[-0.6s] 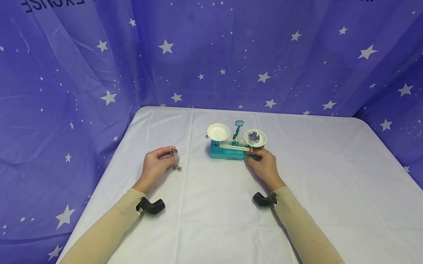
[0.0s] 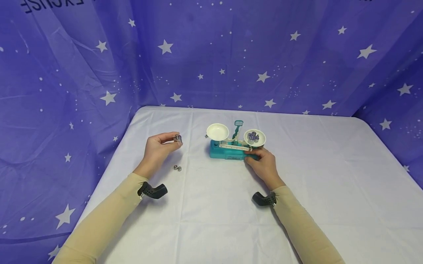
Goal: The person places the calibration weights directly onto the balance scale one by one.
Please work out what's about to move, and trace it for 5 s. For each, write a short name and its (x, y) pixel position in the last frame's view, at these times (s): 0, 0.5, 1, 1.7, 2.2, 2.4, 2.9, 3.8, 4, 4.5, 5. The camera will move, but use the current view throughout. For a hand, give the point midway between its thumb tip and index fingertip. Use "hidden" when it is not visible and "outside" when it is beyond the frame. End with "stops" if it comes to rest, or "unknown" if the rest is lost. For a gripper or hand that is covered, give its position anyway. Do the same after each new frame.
large silver calibration weight: (178, 139) (184, 129) (188, 119) (197, 112) (214, 117) (219, 119) (222, 123) (223, 129) stops
left hand: (178, 139) (184, 129) (189, 120) (198, 112) (215, 118) (220, 120) (223, 123) (224, 130) (224, 130) (223, 129) (222, 126)

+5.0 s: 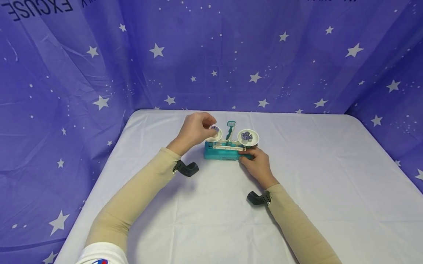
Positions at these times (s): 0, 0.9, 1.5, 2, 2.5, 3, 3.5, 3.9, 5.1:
small silver calibration weight: (170, 169) (170, 169) (170, 169) (170, 169) (170, 169) (171, 169) (171, 165) (168, 160) (174, 144)
left hand: (214, 127) (170, 147) (164, 158) (166, 168) (168, 169) (171, 170) (170, 166) (167, 161) (172, 144)

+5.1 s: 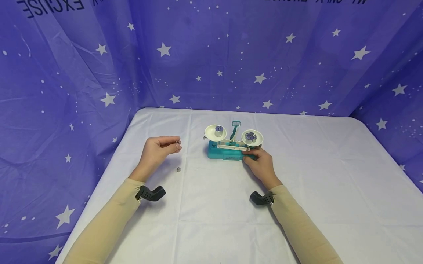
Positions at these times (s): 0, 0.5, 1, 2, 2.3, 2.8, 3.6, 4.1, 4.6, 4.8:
small silver calibration weight: (179, 142) (183, 134) (195, 122) (212, 123) (213, 124) (215, 127) hidden hidden (215, 130) (215, 129)
left hand: (177, 142) (183, 135) (194, 124) (212, 121) (214, 121) stops

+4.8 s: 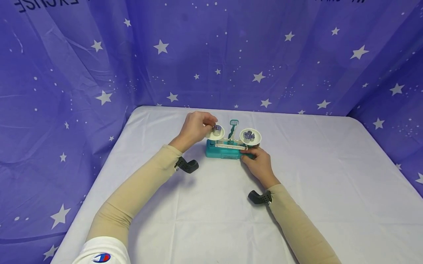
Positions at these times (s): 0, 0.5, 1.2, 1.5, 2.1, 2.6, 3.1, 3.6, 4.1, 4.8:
small silver calibration weight: (176, 169) (176, 169) (176, 169) (176, 169) (176, 169) (175, 167) (177, 167) (178, 164) (173, 157) (175, 150)
left hand: (212, 123) (212, 123) (182, 130) (174, 143) (169, 160) (174, 168) (176, 168) (176, 165) (172, 158) (173, 150)

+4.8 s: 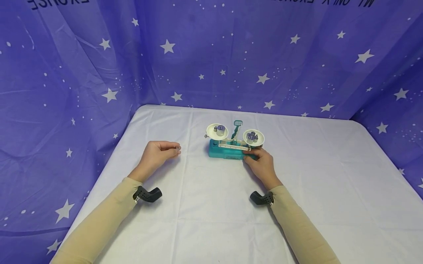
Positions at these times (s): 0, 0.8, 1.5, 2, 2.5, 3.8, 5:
small silver calibration weight: (178, 149) (185, 136) (196, 125) (205, 124) (215, 127) (217, 130) (218, 134)
left hand: (177, 149) (184, 135) (196, 125) (204, 123) (214, 125) (216, 127) (214, 132)

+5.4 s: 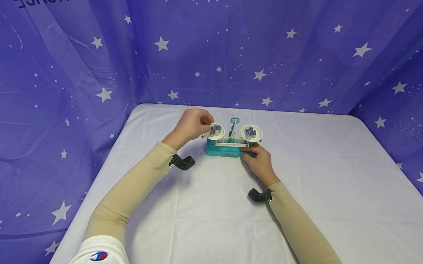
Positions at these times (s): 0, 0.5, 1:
left hand: (210, 125) (199, 117) (189, 124)

